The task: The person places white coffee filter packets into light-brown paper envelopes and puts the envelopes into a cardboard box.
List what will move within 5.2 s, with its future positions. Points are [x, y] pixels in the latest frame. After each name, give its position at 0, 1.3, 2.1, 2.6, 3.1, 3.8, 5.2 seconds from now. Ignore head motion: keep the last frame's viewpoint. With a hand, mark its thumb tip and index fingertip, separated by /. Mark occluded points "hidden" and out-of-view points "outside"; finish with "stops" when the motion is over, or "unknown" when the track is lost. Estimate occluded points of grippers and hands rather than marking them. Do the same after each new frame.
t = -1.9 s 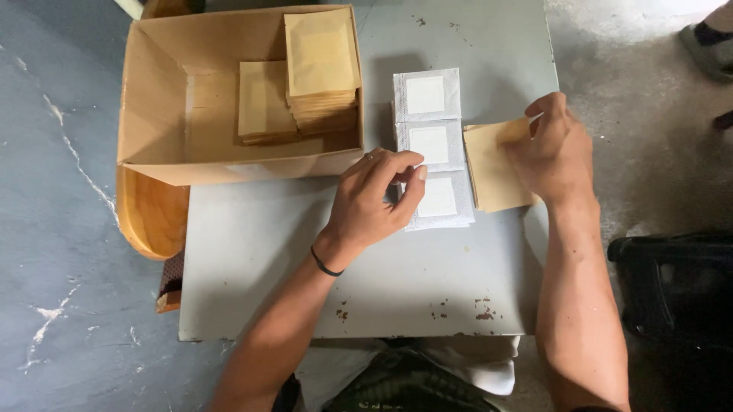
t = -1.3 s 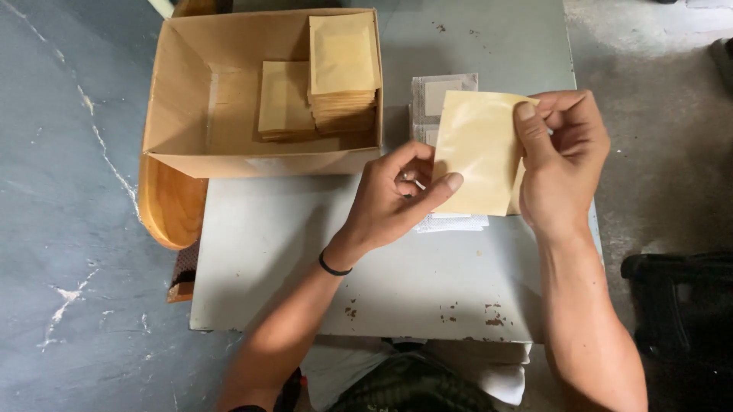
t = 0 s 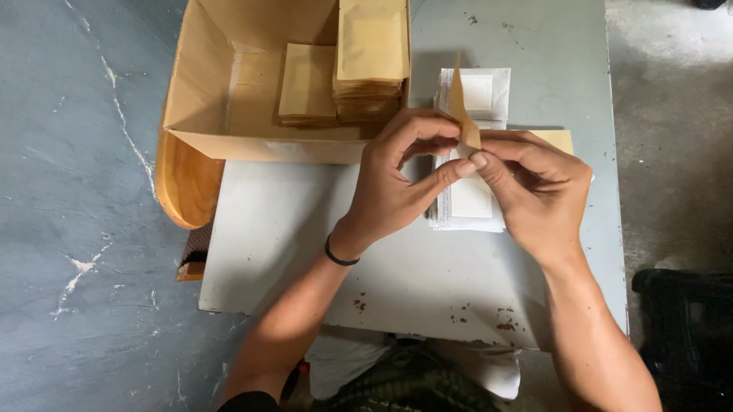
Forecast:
light-brown paper envelope: [463, 109] [472, 108] [501, 107] [476, 89] [403, 140] [407, 156] [393, 150]
left hand: [471, 164]/[458, 138] [473, 172]/[473, 142] [456, 162]/[452, 167] [458, 168]/[461, 151] [391, 122]/[447, 110] [394, 122]/[397, 86] [379, 118]/[370, 81]
right hand: [473, 153]/[469, 154] [476, 154]/[477, 146] [484, 159]/[479, 163] [485, 152]/[477, 146] [434, 181]/[430, 189] [449, 180]/[440, 173] [450, 201]/[443, 194]

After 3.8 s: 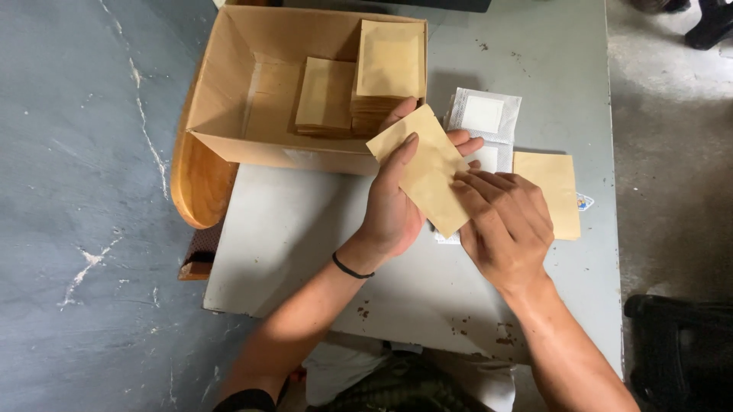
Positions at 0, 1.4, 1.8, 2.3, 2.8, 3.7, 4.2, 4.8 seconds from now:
light-brown paper envelope: [426, 169] [415, 163] [411, 166] [404, 164] [401, 162] [400, 147] stops
left hand: [416, 138]/[419, 105] [403, 133]/[395, 99] [392, 137]/[397, 98] [368, 122]/[389, 87] [347, 119]/[381, 89] [413, 132]/[449, 144] [413, 129]/[446, 149] [406, 123]/[449, 149]
right hand: [466, 194]/[457, 187] [466, 214]/[460, 207] [440, 218]/[440, 221] [411, 224]/[414, 209] [400, 231]/[405, 205] [405, 233]/[417, 200] [424, 216]/[426, 208] [435, 218]/[430, 197]

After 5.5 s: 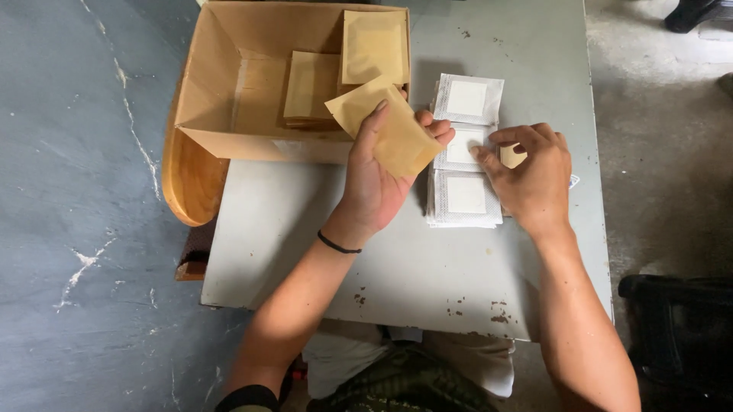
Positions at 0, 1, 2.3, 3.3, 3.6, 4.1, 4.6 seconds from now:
light-brown paper envelope: [385, 127] [381, 122] [371, 120] [368, 118] [371, 115] [385, 116] [394, 120]
white coffee filter packet: [465, 196] [465, 196] [465, 196] [466, 168] [451, 168] [446, 188] [444, 195]
left hand: [385, 102]/[410, 103] [381, 100]/[402, 98] [369, 98]/[398, 92] [362, 96]/[387, 87] [375, 96]/[396, 85] [397, 102]/[411, 85] [407, 108]/[443, 107]
right hand: [473, 148]/[490, 143] [466, 212]/[499, 175] [463, 224]/[474, 168] [465, 172]/[468, 167] [447, 169]/[450, 166] [450, 164]/[450, 190] [448, 170]/[452, 197]

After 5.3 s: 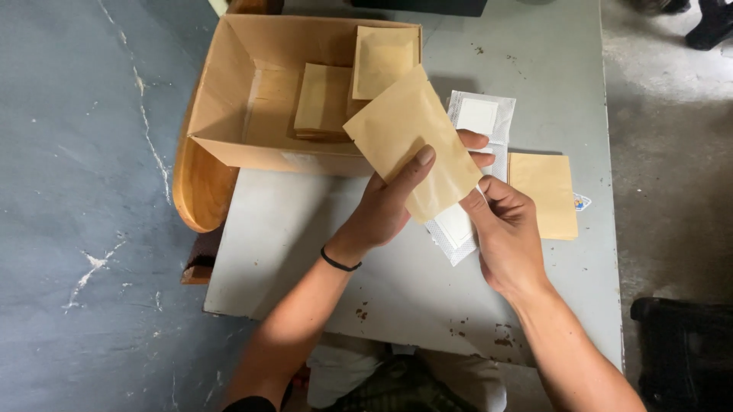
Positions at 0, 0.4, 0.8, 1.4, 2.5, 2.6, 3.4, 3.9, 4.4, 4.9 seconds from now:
light-brown paper envelope: [413, 143] [412, 142] [408, 141] [404, 140] [440, 160] [443, 141] [384, 134] [385, 134] [394, 146] [393, 147]
white coffee filter packet: [451, 214] [453, 213] [448, 217] [447, 210] [490, 229] [489, 213] [438, 189] [438, 191] [430, 189] [425, 187]
left hand: [433, 152]/[477, 141] [434, 154]/[451, 99] [429, 155]/[452, 102] [425, 155]/[453, 106] [459, 207]/[464, 129] [454, 194]/[458, 148] [373, 121]/[404, 75] [368, 128]/[358, 62] [365, 127]/[383, 74] [359, 122]/[381, 76]
right hand: [462, 186]/[455, 202] [471, 182]/[476, 225] [456, 200]/[446, 204] [454, 207]/[462, 192] [480, 196]/[484, 197] [482, 191]/[474, 192] [446, 198]/[449, 194] [447, 204]/[447, 189] [446, 203]/[444, 187] [443, 207]/[444, 193]

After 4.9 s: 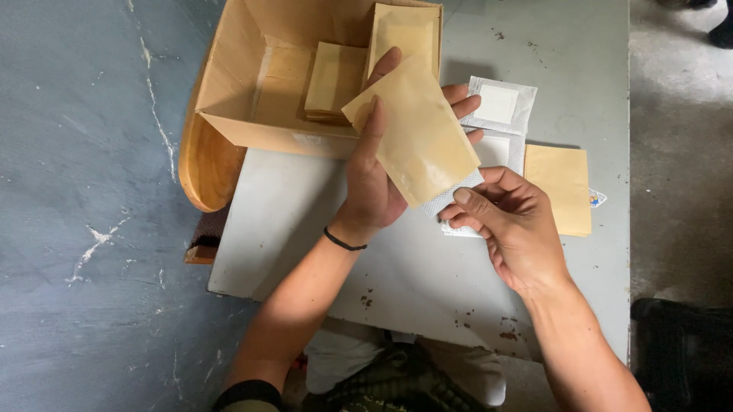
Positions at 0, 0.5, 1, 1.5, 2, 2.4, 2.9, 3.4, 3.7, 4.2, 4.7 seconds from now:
light-brown paper envelope: [412, 130] [408, 137] [408, 140] [404, 138] [405, 139] [407, 137] [409, 139] [409, 138] [403, 132] [457, 147] [485, 127]
white coffee filter packet: [440, 175] [434, 176] [427, 176] [423, 175] [422, 169] hidden hidden hidden hidden hidden hidden
left hand: [379, 102]/[403, 55] [381, 106]/[395, 67] [362, 96]/[391, 72] [364, 95]/[387, 62] [370, 94]/[394, 63] [383, 103]/[402, 55] [373, 97]/[394, 89] [373, 94]/[395, 93] [380, 95]/[397, 54] [450, 133]/[473, 143] [483, 169]/[480, 160]
right hand: [458, 196]/[460, 182] [453, 197]/[481, 198] [440, 206]/[439, 192] [438, 204]/[432, 186] [439, 205]/[433, 185] [441, 208]/[433, 181] [451, 193]/[430, 175] [446, 182]/[426, 172] [448, 190]/[427, 177] [470, 161]/[473, 170] [516, 137]/[504, 147]

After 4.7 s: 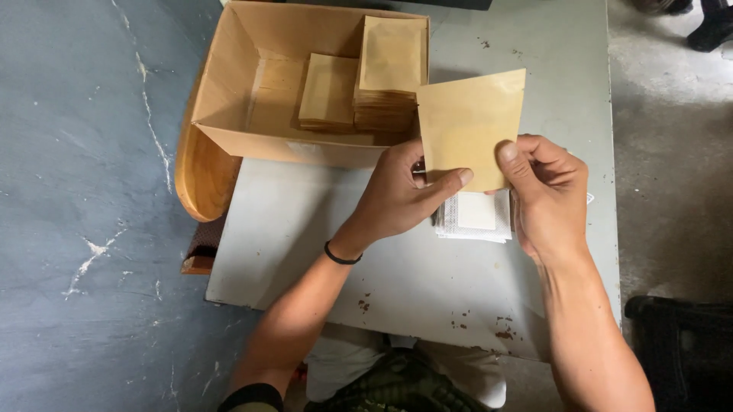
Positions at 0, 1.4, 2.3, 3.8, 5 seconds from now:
light-brown paper envelope: [471, 133] [457, 130] [497, 142] [515, 143] [505, 141]
left hand: [470, 172]/[467, 164] [468, 174]/[458, 161] [456, 155]/[451, 148] [451, 151]/[455, 160] [461, 177]/[459, 177]
right hand: [501, 142]/[491, 152] [458, 174]/[467, 156] [480, 174]/[484, 179] [517, 137]/[517, 135] [515, 135]/[515, 134]

